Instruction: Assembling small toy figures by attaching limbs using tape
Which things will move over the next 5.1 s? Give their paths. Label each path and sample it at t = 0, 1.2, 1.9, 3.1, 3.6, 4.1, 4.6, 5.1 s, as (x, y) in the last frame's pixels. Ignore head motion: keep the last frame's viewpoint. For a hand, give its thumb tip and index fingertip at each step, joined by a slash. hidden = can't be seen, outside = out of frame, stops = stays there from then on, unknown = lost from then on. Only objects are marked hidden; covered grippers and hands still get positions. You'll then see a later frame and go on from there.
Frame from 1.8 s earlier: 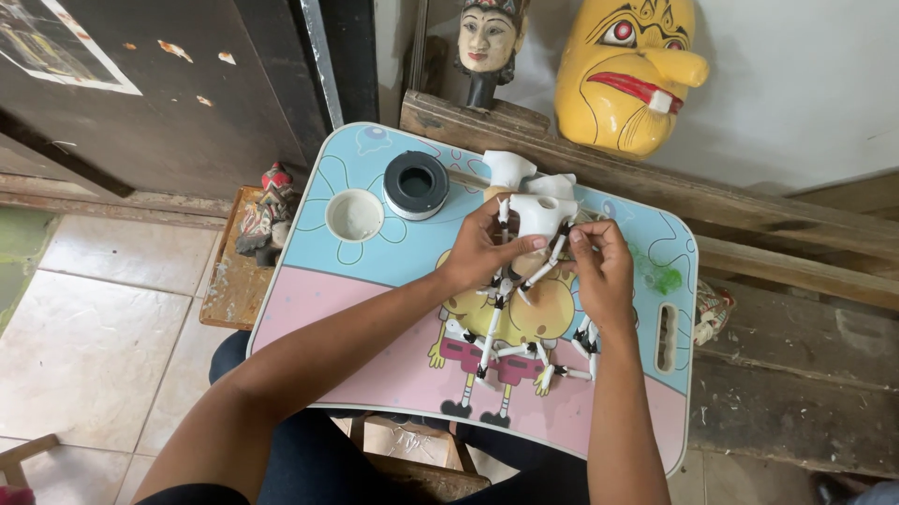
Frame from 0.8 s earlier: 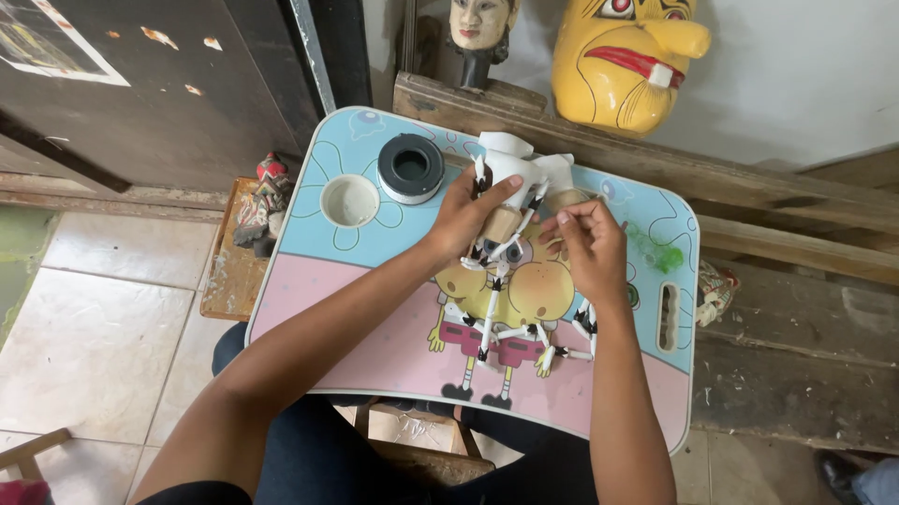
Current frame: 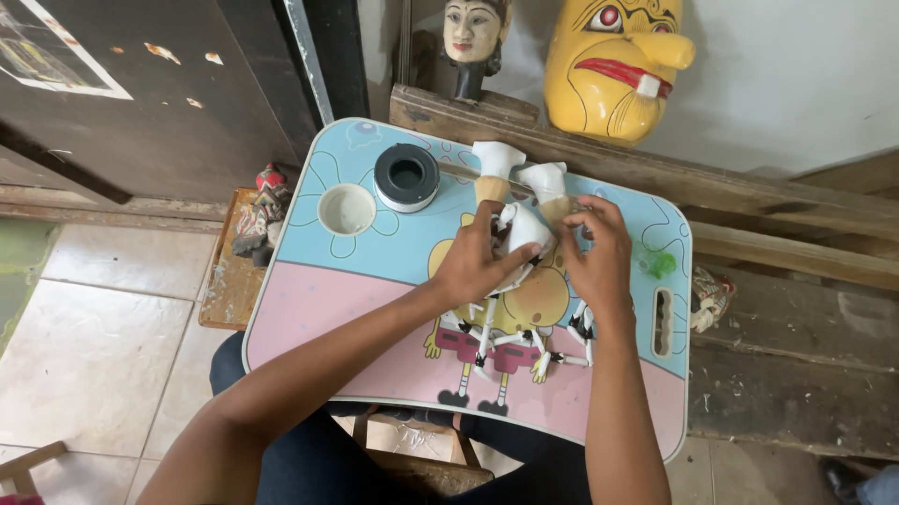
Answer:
white puppet torso with jointed arms: (524, 234) (509, 251) (509, 251) (509, 251) (509, 251) (505, 249) (531, 231) (569, 181)
white puppet torso without arms: (549, 191) (555, 189) (550, 189) (556, 163) (544, 164) (497, 150) (495, 155) (502, 163)
left hand: (536, 250)/(506, 221) (525, 194)/(518, 188) (455, 179)/(461, 170) (545, 200)/(521, 139) (544, 178)/(521, 142) (490, 155)/(477, 120) (483, 158)/(474, 125) (490, 170)/(485, 133)
right hand: (565, 225)/(566, 223) (554, 228)/(556, 226) (556, 229)/(555, 226) (561, 218)/(562, 211) (549, 221)/(550, 217) (526, 273)/(521, 267) (557, 243)/(552, 242) (594, 195)/(590, 193)

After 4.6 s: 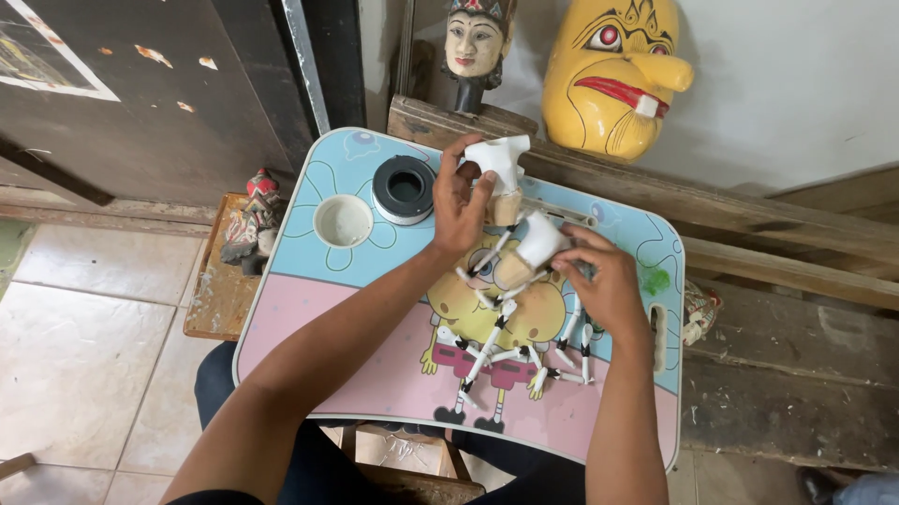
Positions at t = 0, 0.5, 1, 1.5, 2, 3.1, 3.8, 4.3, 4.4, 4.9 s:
white puppet torso with jointed arms: (532, 248) (570, 199) stops
white puppet torso without arms: (501, 174) (509, 182) (521, 201) (534, 240) (530, 244) (528, 234) stops
left hand: (485, 174)/(477, 141) (493, 186)/(487, 148) (514, 204)/(514, 160) (523, 247)/(543, 212) (544, 250)/(535, 217) (539, 237)/(528, 229) stops
right hand: (559, 261)/(553, 260) (595, 213)/(591, 211) (594, 229)/(589, 223) (577, 238)/(577, 230) (580, 243)/(585, 240) (569, 243)/(574, 244) (568, 242)/(572, 244) stops

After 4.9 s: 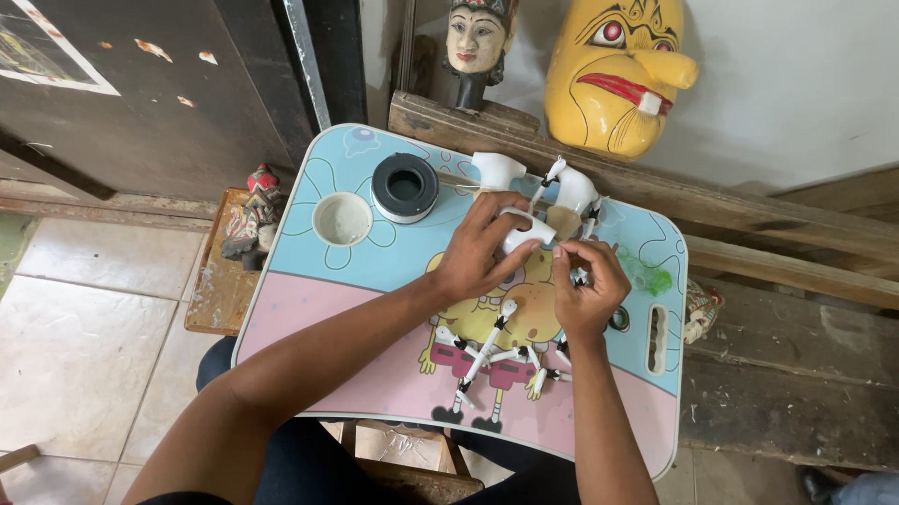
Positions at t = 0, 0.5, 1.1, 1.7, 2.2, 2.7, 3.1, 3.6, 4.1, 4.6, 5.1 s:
left hand: (537, 243)/(526, 231) (532, 244)/(529, 227) (542, 259)/(535, 228) stops

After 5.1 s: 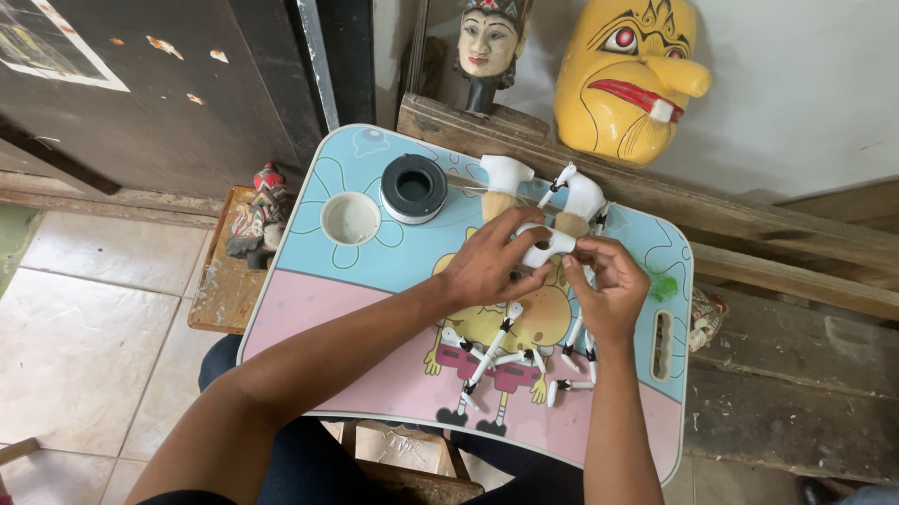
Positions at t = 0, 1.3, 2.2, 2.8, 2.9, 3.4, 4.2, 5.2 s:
right hand: (567, 259)/(579, 245) (579, 251)/(581, 246) (580, 248)/(586, 246) (578, 248)/(583, 242) (580, 246)/(583, 242) (581, 244)/(581, 243) (557, 257)/(560, 252) (571, 247)/(567, 251)

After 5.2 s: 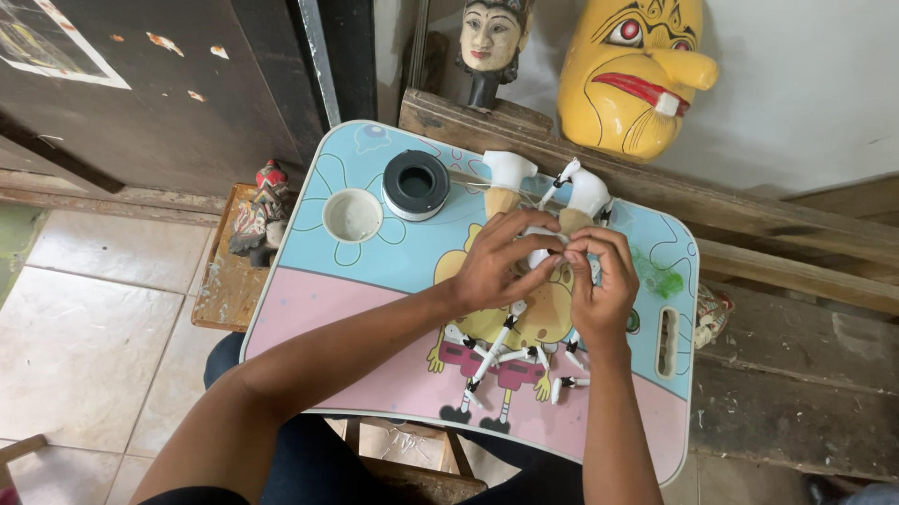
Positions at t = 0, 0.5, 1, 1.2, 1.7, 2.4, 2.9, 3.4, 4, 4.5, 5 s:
left hand: (558, 258)/(565, 248) (560, 258)/(566, 250) (561, 258)/(567, 248) (563, 257)/(568, 245) (561, 258)/(568, 250) (566, 268)/(572, 236) (566, 271)/(575, 245) (566, 270)/(575, 245) (567, 270)/(574, 247) (566, 270)/(576, 247) (570, 275)/(565, 220)
right hand: (573, 245)/(569, 248) (572, 245)/(569, 249) (578, 241)/(571, 245) (579, 242)/(571, 243) (580, 243)/(574, 246) (585, 242)/(577, 242) (587, 242)/(582, 241) (588, 242)/(586, 245) (591, 244)/(594, 239) (580, 247)/(581, 243) (579, 248)/(580, 232)

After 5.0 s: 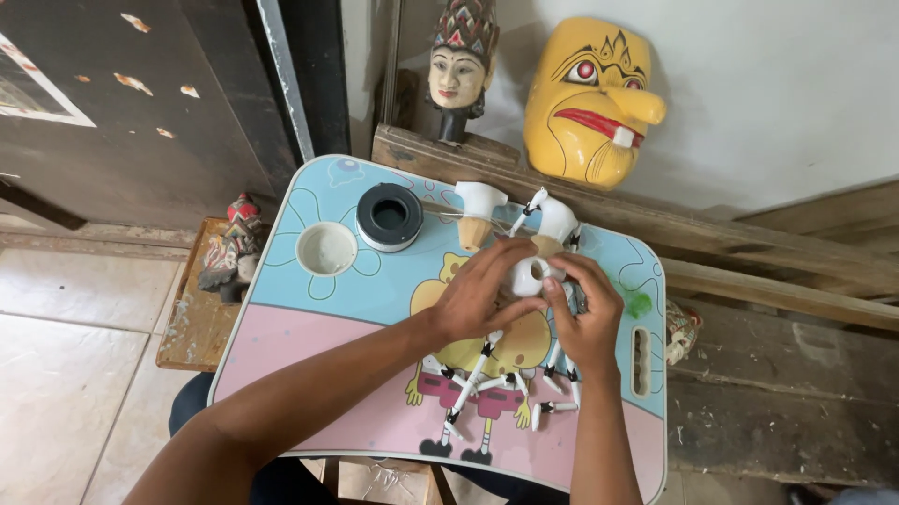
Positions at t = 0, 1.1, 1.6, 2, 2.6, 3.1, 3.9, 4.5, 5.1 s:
thin white thread: hidden hidden (519, 230) (536, 242) (561, 258) (584, 273) (564, 278) (542, 271) (560, 269)
left hand: (545, 302)/(538, 249) (491, 228)/(490, 231) (500, 223)/(502, 224) (520, 263)/(527, 258) (533, 272)/(540, 265) (529, 270)/(538, 266) (530, 269)/(535, 263) (534, 273)/(539, 265) (538, 291)/(545, 270)
right hand: (552, 275)/(552, 259) (554, 274)/(556, 260) (552, 274)/(551, 259) (546, 274)/(546, 258) (536, 276)/(541, 264) (624, 275)/(619, 273) (568, 281)/(589, 267) (547, 276)/(545, 274) (567, 278)/(566, 275)

